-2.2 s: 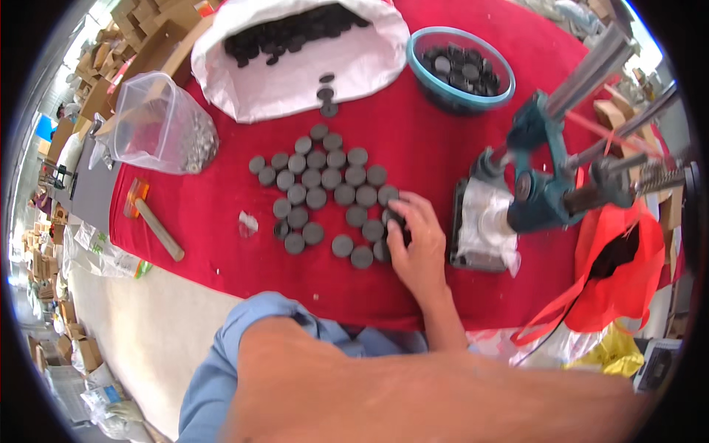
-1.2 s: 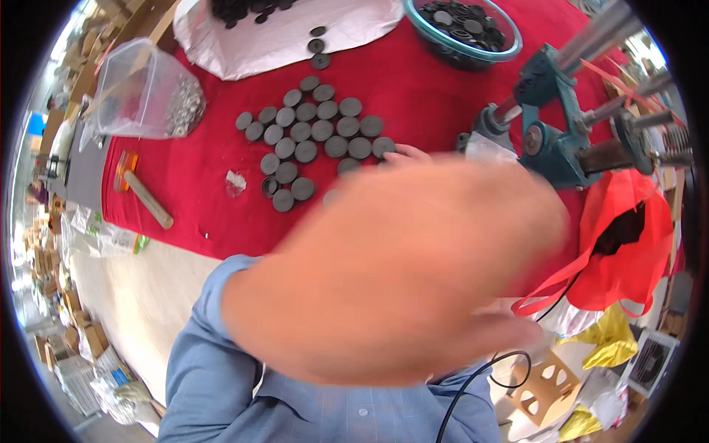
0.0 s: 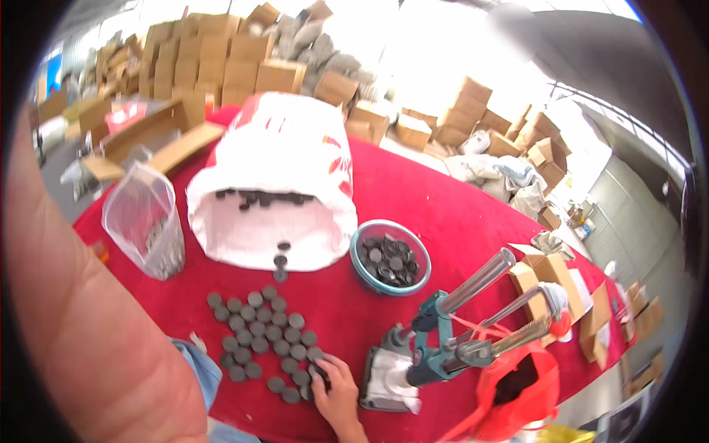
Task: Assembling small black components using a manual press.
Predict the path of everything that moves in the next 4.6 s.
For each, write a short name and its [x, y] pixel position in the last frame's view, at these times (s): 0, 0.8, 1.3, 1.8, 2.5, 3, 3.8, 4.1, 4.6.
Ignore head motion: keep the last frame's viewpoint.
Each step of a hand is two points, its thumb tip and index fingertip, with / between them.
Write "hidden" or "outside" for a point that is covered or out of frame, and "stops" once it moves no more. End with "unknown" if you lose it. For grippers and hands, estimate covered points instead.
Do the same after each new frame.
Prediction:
hollow black cap: [234, 350] [234, 350] [234, 350] [234, 350] [234, 350] [233, 350] [272, 373] hidden hidden
left hand: [287, 311]/[284, 63] [259, 416]/[274, 306] [255, 394]/[278, 273] [218, 385]/[218, 232] [211, 312]/[211, 289] [222, 357]/[227, 340] [265, 381]/[254, 358] [232, 310]/[227, 277] [247, 322]/[244, 285]
right hand: [319, 372]/[322, 358] [324, 362]/[327, 349] [324, 362]/[326, 349] [326, 365]/[327, 351] [331, 362]/[334, 344] [335, 365]/[322, 345] [276, 365]/[268, 358] [389, 267]/[385, 257] [280, 302]/[282, 277]

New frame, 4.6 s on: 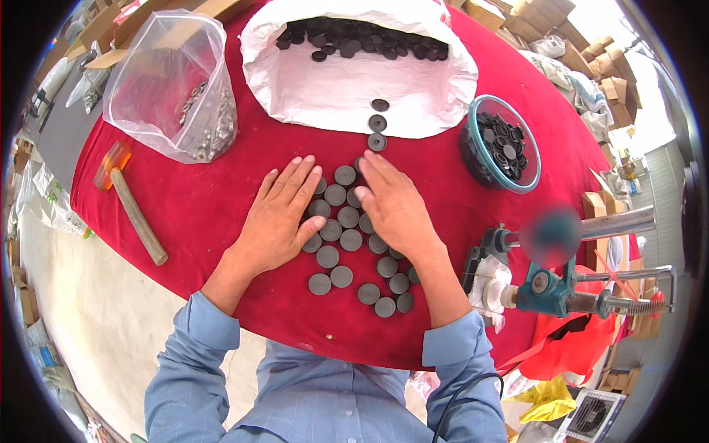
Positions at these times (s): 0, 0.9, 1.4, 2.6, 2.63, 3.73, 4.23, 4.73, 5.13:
left hand: [319, 218]/[317, 168] [337, 220]/[346, 176] [340, 203]/[346, 176] [283, 213]/[290, 179] [283, 214]/[290, 179] [293, 199]/[283, 156] [345, 216]/[343, 161] [382, 287]/[394, 224] [351, 260]/[359, 197]
right hand: [365, 191]/[369, 158] [377, 200]/[392, 165] [420, 248]/[431, 222] [414, 248]/[424, 228] [413, 248]/[424, 228] [415, 246]/[426, 226] [417, 248]/[426, 227] [424, 244]/[432, 226] [422, 244]/[430, 227]

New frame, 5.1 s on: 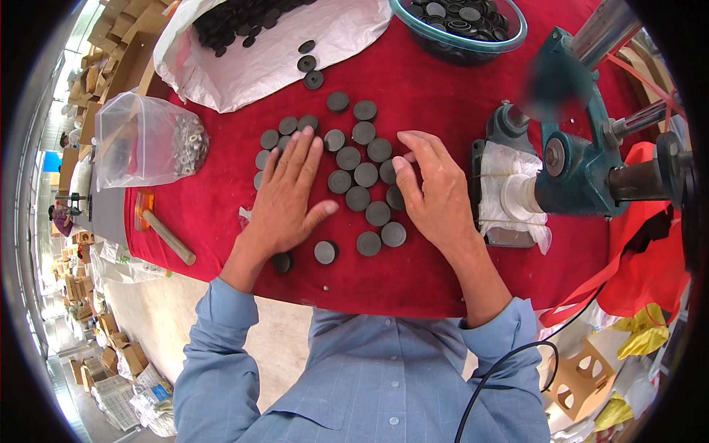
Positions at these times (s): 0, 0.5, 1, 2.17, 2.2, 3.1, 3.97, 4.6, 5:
left hand: [337, 204]/[317, 139] [345, 196]/[331, 134] [360, 174]/[356, 120] [312, 255]/[288, 219] [315, 260]/[286, 224] [394, 204]/[364, 140] [322, 229]/[324, 193] [371, 263]/[369, 222] [405, 258]/[407, 217]
right hand: [400, 160]/[404, 138] [403, 159]/[406, 137] [402, 161]/[406, 137] [402, 165]/[403, 141] [403, 165]/[404, 141] [405, 163]/[406, 140] [415, 161]/[416, 137] [425, 156]/[413, 131] [425, 155]/[416, 129]

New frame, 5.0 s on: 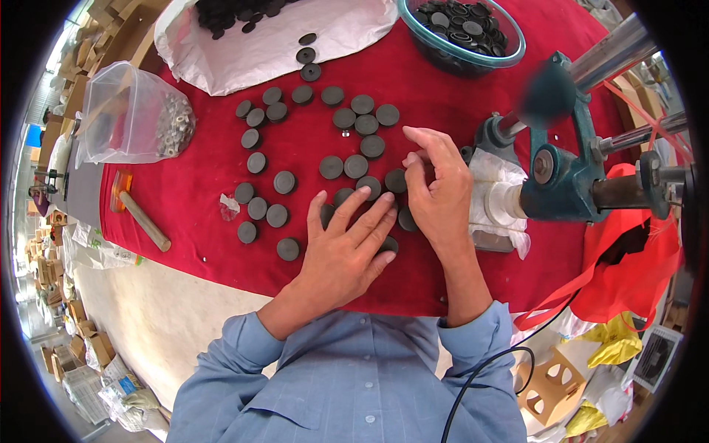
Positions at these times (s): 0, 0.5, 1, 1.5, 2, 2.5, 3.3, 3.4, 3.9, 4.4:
black round disc: hidden hidden hidden hidden hidden hidden [251, 199] [253, 203] [298, 214] [345, 231]
black round disc: [388, 246] [388, 246] [388, 246] [388, 246] [388, 246] [385, 248] [379, 210] [379, 208] [362, 201] [362, 201]
left hand: [386, 256]/[392, 216] [376, 248]/[387, 211] [369, 224]/[362, 175] [365, 220]/[369, 170] [303, 248]/[245, 187] [340, 262]/[272, 192] [254, 207]/[248, 179] [261, 208]/[250, 182] [304, 230]/[297, 203] [350, 243]/[339, 211]
right hand: [415, 156]/[410, 130] [413, 156]/[409, 129] [409, 162]/[404, 134] [407, 166]/[402, 139] [395, 164]/[407, 129] [361, 268]/[390, 183] [372, 224]/[388, 177] [371, 219]/[385, 175] [390, 239]/[407, 202] [506, 240]/[532, 216]

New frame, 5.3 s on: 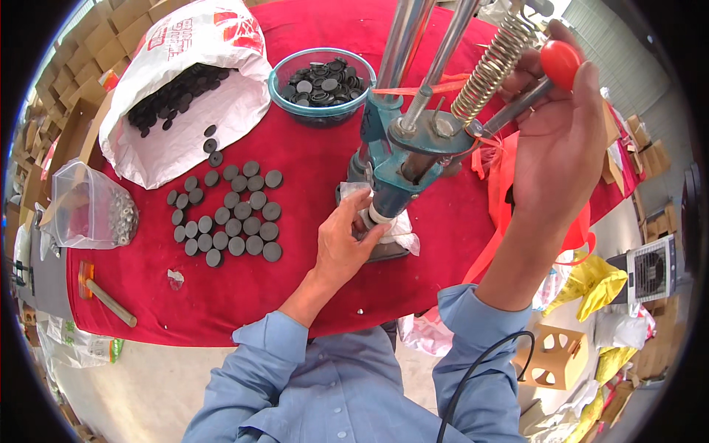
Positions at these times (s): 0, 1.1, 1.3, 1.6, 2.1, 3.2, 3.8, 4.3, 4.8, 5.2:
metal press lever with red knob: [523, 103] [480, 229] [479, 228] [472, 234] [504, 184] [480, 225] [502, 177] [473, 230] [470, 230] [497, 189]
black round disc: [363, 225] hidden hidden hidden hidden [423, 205] stops
black round disc: [271, 251] [257, 262] [261, 270] [303, 256] [370, 219] hidden hidden [440, 222] stops
black round disc: [271, 210] [271, 210] [271, 210] [271, 210] [271, 210] [279, 226] [371, 218] hidden hidden hidden
black round disc: [269, 230] [269, 230] [269, 230] [269, 230] [269, 230] [269, 230] [269, 230] [269, 230] [270, 255] [348, 228]
left hand: [383, 226]/[363, 193] [278, 272]/[275, 250] [279, 279]/[276, 259] [310, 263]/[290, 230] [377, 228]/[363, 191] [284, 230]/[276, 208] [381, 227]/[366, 188] [367, 231]/[350, 196] [276, 261]/[270, 239] [353, 239]/[338, 200]
right hand: [599, 76]/[548, 30] [534, 339]/[510, 312] [542, 340]/[515, 302] [520, 342]/[497, 312] [621, 210]/[563, 180] [545, 340]/[507, 295] [621, 190]/[561, 184] [530, 340]/[491, 307] [515, 341]/[488, 311] [612, 235]/[548, 211]

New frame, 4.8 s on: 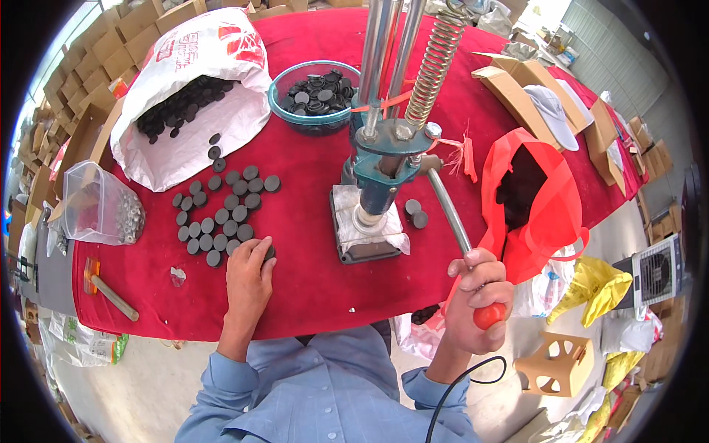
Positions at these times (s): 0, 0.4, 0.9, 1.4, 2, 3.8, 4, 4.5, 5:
metal press lever with red knob: [456, 227] [479, 183] [482, 161] [479, 196] [478, 196] [483, 168] [481, 162] [482, 171] [456, 224]
black round disc: [267, 254] [338, 225] [357, 217] [354, 213] hidden hidden hidden hidden hidden
black round disc: [254, 244] [254, 244] [254, 244] [254, 244] [254, 244] [343, 216] [352, 218] [354, 217] hidden
left hand: [274, 262]/[269, 240] [346, 240]/[332, 203] [366, 237]/[353, 200] [377, 230]/[359, 188] [376, 230]/[357, 191] [355, 228]/[335, 194] [364, 231]/[345, 199] [378, 228]/[359, 191] [271, 240]/[266, 224]
right hand: [502, 334]/[473, 305] [591, 213]/[522, 196] [597, 143]/[527, 150] [585, 254]/[523, 228] [581, 254]/[519, 236] [602, 163]/[528, 172] [599, 148]/[524, 165] [598, 174]/[525, 180] [495, 335]/[471, 314]

